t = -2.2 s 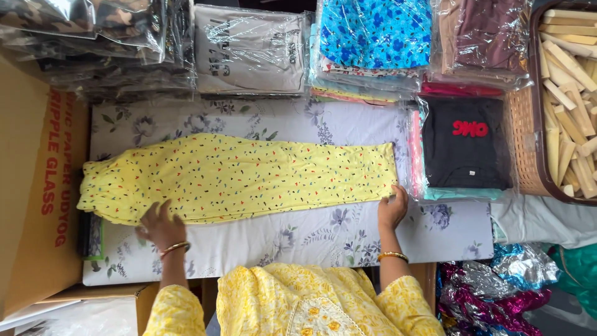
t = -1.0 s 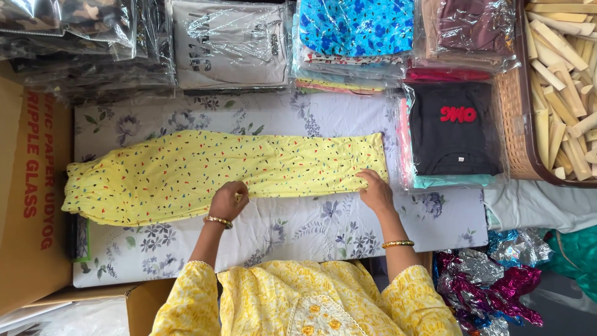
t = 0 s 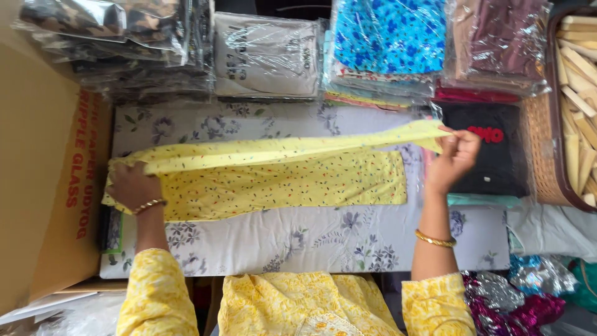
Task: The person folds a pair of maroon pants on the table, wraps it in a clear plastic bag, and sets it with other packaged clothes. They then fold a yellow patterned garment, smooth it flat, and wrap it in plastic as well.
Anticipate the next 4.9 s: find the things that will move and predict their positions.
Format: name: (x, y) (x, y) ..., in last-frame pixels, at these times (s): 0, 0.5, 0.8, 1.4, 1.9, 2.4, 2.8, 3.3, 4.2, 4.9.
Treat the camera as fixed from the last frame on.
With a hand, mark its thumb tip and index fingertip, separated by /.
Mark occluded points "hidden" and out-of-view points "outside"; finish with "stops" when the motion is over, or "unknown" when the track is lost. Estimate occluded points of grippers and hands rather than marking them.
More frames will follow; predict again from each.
yellow patterned pants: (257, 177) (244, 165) (253, 159) (253, 154) (251, 159) (254, 167) (247, 166) (254, 169) (259, 161) (252, 161)
left hand: (151, 179)/(146, 166) (171, 115)/(144, 99) (245, 155)/(250, 150) (212, 134)/(206, 116) (179, 200)/(165, 200) (185, 198)/(171, 193) (240, 177)/(227, 157) (215, 151)/(213, 150) (232, 170)/(223, 155) (252, 125)/(257, 124)
right hand: (454, 134)/(457, 135) (392, 124)/(410, 112) (321, 167)/(320, 158) (390, 151)/(393, 144) (388, 185)/(405, 172) (382, 184)/(391, 169) (368, 170)/(380, 151) (330, 176)/(334, 155) (386, 155)/(388, 146) (398, 115)/(399, 110)

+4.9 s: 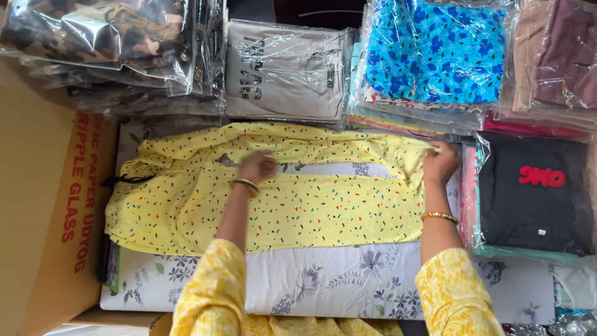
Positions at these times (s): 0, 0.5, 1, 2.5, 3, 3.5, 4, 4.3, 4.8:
yellow patterned pants: (263, 194) (263, 199) (270, 203) (263, 222) (264, 221) (257, 217) (257, 217) (257, 217) (248, 219)
left hand: (265, 153)/(271, 151) (309, 136)/(315, 134) (177, 136)/(178, 132) (168, 226)/(152, 221) (175, 226)/(158, 222) (302, 215)/(297, 193) (321, 207)/(319, 182) (237, 190)/(222, 170) (292, 210)/(304, 202)
right hand: (429, 150)/(431, 144) (479, 166)/(476, 155) (477, 149)/(475, 145) (431, 236)/(427, 231) (433, 244)/(427, 234) (346, 219)/(351, 196) (346, 217)/(353, 194) (412, 204)/(430, 186) (362, 219)/(377, 210)

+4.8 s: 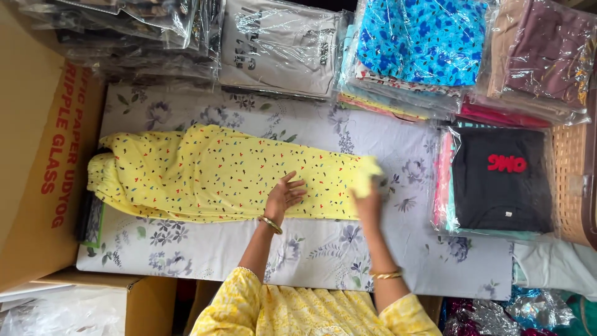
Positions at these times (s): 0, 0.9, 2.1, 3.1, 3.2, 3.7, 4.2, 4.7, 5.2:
yellow patterned pants: (243, 177) (270, 184) (274, 181) (278, 175) (279, 174) (272, 174) (272, 174) (280, 180) (270, 180)
left hand: (283, 178)/(294, 172) (313, 207)/(305, 177) (192, 176)/(180, 173) (180, 185)/(172, 195) (177, 187)/(170, 199) (276, 183)/(275, 162) (232, 167)/(222, 144) (306, 197)/(306, 190) (302, 189)/(298, 170)
right hand: (349, 191)/(363, 184) (382, 188)/(388, 184) (254, 237)/(243, 211) (256, 234)/(252, 211) (256, 235)/(251, 211) (276, 182)/(276, 161) (277, 189)/(279, 166) (336, 198)/(338, 177) (320, 205)/(324, 185)

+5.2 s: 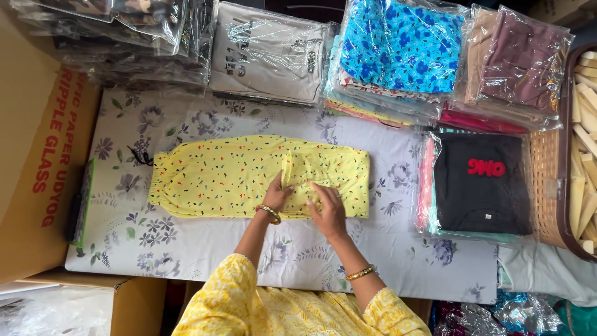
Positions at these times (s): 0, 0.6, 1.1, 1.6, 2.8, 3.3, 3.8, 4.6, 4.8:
yellow patterned pants: (261, 177) (264, 178) (264, 178) (264, 178) (264, 180) (258, 179) (221, 183) (212, 172) (218, 173)
left hand: (294, 188)/(290, 169) (365, 203)/(368, 182) (323, 184)/(318, 163) (270, 177)/(252, 156) (259, 188)/(267, 170) (257, 182)/(254, 168) (226, 187)/(220, 161) (174, 162)/(149, 155) (187, 161)/(182, 153)
right hand: (309, 201)/(313, 181) (345, 188)/(353, 171) (340, 187)/(351, 166) (340, 188)/(352, 167) (355, 189)/(362, 182) (328, 186)/(334, 174) (239, 189)/(244, 165) (236, 163)/(247, 140) (250, 174)/(259, 154)

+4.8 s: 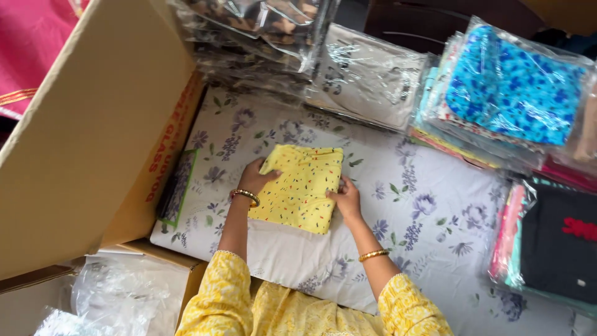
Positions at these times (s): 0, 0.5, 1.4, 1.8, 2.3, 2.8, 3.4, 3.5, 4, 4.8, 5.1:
yellow patterned pants: (298, 187) (375, 208) (374, 202) (380, 203) (382, 208) (382, 208) (376, 209) (377, 211) (374, 206) (373, 211) (374, 213)
left hand: (279, 173)/(273, 164) (320, 219)/(340, 214) (425, 175)/(421, 172) (428, 196)/(435, 189) (353, 177)/(349, 158) (341, 192)/(341, 177) (406, 252)/(408, 252) (408, 254)/(412, 253) (377, 252)/(390, 248) (318, 211)/(317, 208) (314, 220)/(319, 201)
right hand: (328, 193)/(338, 175) (429, 222)/(432, 214) (418, 258)/(426, 243) (435, 249)/(436, 236) (408, 237)/(416, 215) (428, 246)/(438, 230) (424, 271)/(433, 257) (423, 267)/(429, 257) (423, 261)/(423, 258) (397, 260)/(405, 237) (352, 253)/(347, 235)

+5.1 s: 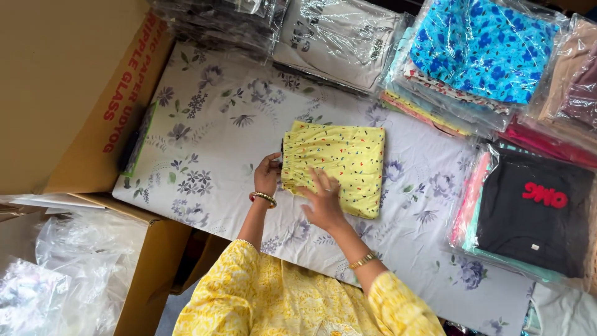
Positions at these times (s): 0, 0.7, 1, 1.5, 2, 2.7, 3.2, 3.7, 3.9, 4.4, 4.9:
yellow patterned pants: (334, 168) (337, 166) (336, 166) (337, 165) (334, 164) (330, 158) (335, 164) (332, 159) (313, 160) (316, 163) (322, 167)
left hand: (274, 173)/(279, 154) (287, 161)/(286, 166) (300, 165)/(294, 164) (293, 166)/(294, 161) (297, 149)/(287, 143) (328, 152)/(321, 125) (310, 137)/(312, 119) (289, 174)/(283, 171) (276, 189)/(264, 180) (290, 190)/(280, 177) (270, 198)/(268, 187)
right hand: (304, 201)/(300, 183) (299, 206)/(294, 186) (295, 205)/(293, 180) (298, 209)/(295, 182) (304, 207)/(302, 186) (342, 178)/(354, 157) (353, 189)/(379, 167) (397, 150)/(406, 125) (358, 168)/(377, 149) (340, 191)/(354, 170) (350, 201)/(362, 187)

